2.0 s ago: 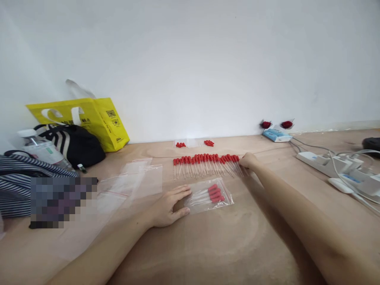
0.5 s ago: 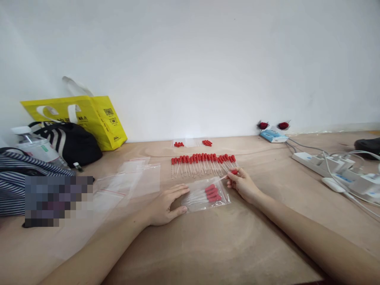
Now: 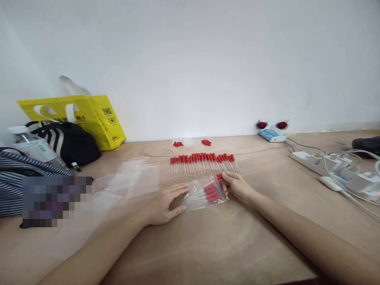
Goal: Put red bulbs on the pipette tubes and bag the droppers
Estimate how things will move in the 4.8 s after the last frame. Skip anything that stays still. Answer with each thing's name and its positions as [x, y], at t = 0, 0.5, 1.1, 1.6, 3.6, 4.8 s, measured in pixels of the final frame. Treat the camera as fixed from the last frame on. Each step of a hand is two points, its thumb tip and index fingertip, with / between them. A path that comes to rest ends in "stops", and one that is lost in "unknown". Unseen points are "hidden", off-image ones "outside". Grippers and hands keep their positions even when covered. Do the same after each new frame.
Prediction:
clear zip bag with droppers: [205, 193] [204, 194] [203, 191] [200, 195] [154, 170] [154, 170]
clear zip bag: hidden hidden hidden hidden [126, 164] [196, 205]
dropper with red bulb: [213, 180] [205, 185] hidden hidden hidden hidden
left hand: [185, 208]/[191, 190] [185, 208]/[192, 190] [185, 207]/[189, 190] [186, 195]/[189, 191] [136, 158]/[130, 150] [194, 222]/[202, 196]
right hand: [219, 174]/[220, 176] [211, 180]/[213, 180] [216, 181]/[224, 188] [215, 184]/[219, 186] [208, 192]/[209, 184] [204, 206]/[203, 204]

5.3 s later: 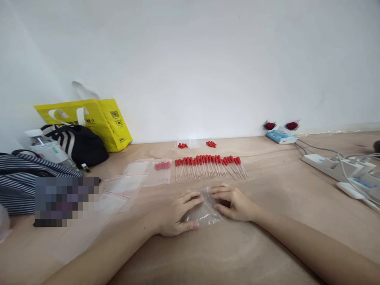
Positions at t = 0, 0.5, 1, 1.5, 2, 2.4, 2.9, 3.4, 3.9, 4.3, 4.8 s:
clear zip bag: [202, 209] [204, 204] [203, 204] [203, 204] [203, 204] [203, 204] [202, 204] [205, 201] stops
dropper with red bulb: hidden hidden hidden [225, 166] [233, 175] [228, 181] [212, 200] [208, 199] [204, 198] stops
left hand: [198, 228]/[205, 201] [194, 219]/[199, 198] [193, 223]/[199, 202] [190, 226]/[199, 203] [190, 224]/[200, 200] [190, 224]/[201, 199] [191, 224]/[200, 198] [193, 215]/[201, 199] [192, 208]/[200, 198] [191, 214]/[199, 201] [191, 213]/[198, 198]
right hand: [216, 208]/[206, 203] [214, 207]/[212, 206] [225, 164]/[225, 160] [220, 163]/[220, 159] [232, 171]/[237, 158] [227, 176]/[228, 169] [221, 202]/[222, 197] [218, 196]/[216, 195] [223, 184]/[220, 186] [239, 163]/[242, 161] [241, 161]/[244, 155]

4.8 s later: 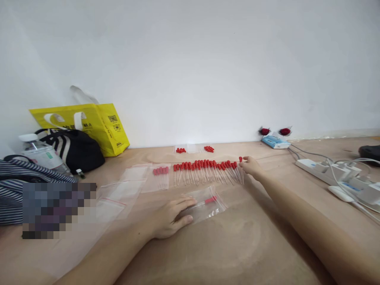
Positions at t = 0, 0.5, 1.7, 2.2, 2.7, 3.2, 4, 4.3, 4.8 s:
dropper with red bulb: [204, 203] [206, 203] [206, 207] [210, 209] stops
dropper with red bulb: [240, 165] [231, 179] [204, 200] [203, 202] [202, 202] [202, 202] [202, 201] [204, 201] hidden
dropper with red bulb: hidden hidden [238, 170] [238, 170] [238, 169] [239, 164] [221, 190] [212, 202] hidden
left hand: [191, 219]/[198, 204] [191, 219]/[192, 213] [192, 222]/[199, 202] [192, 219]/[199, 207] [192, 220]/[199, 212] [192, 219]/[198, 206] [188, 219]/[196, 203] [189, 221]/[195, 203] unknown
right hand: [239, 166]/[241, 160] [231, 176]/[234, 170] [212, 191]/[219, 198] [221, 186]/[222, 184] [235, 167]/[237, 167] [238, 166]/[243, 156] [225, 187]/[225, 184] [222, 198]/[219, 197] [218, 200]/[225, 204]

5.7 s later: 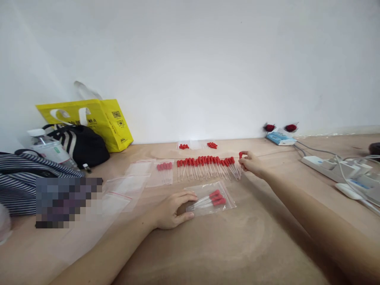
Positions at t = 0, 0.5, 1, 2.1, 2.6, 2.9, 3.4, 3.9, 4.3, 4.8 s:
dropper with red bulb: [240, 162] [243, 172] [228, 180] [210, 192] [210, 192] [210, 192] [210, 194] hidden hidden hidden
dropper with red bulb: hidden [235, 165] [235, 165] [237, 166] [238, 160] [238, 173] [226, 179] [219, 184] [212, 189] hidden
right hand: [239, 163]/[239, 156] [242, 170]/[249, 164] [230, 177]/[234, 176] [234, 164]/[238, 161] [236, 161]/[239, 155] [237, 171]/[244, 166] [226, 177]/[231, 177] [221, 179]/[220, 181] [217, 181]/[222, 185] [219, 178]/[224, 185]

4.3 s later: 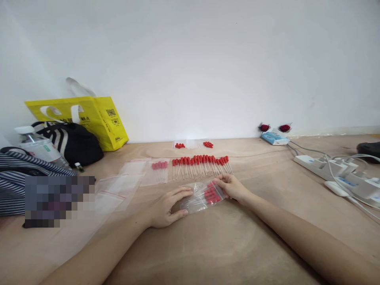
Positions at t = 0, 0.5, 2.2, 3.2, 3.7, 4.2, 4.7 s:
clear zip bag: [202, 196] [203, 196] [156, 170] stops
clear zip bag: hidden hidden hidden [138, 217] [197, 202] [198, 202] [200, 201]
dropper with red bulb: hidden hidden hidden hidden hidden [220, 163] [226, 171]
left hand: [187, 213]/[195, 195] [186, 214]/[195, 196] [161, 165]/[154, 160] [112, 240]/[124, 226] [192, 210]/[197, 197] [185, 213]/[197, 199] [185, 209]/[193, 198]
right hand: [211, 180]/[216, 184] [213, 177]/[218, 184] [218, 186]/[219, 183] [216, 188]/[218, 187] [218, 164]/[216, 165] [211, 158]/[211, 159] [227, 158]/[229, 163]

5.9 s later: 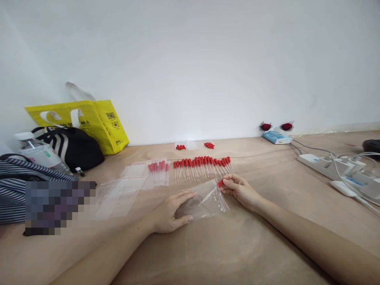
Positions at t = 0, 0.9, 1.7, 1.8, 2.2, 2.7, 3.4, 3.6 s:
dropper with red bulb: [215, 188] [203, 201] stops
dropper with red bulb: [231, 165] [231, 165] [235, 163] [236, 163] [228, 178] [212, 193] [202, 196] [204, 200]

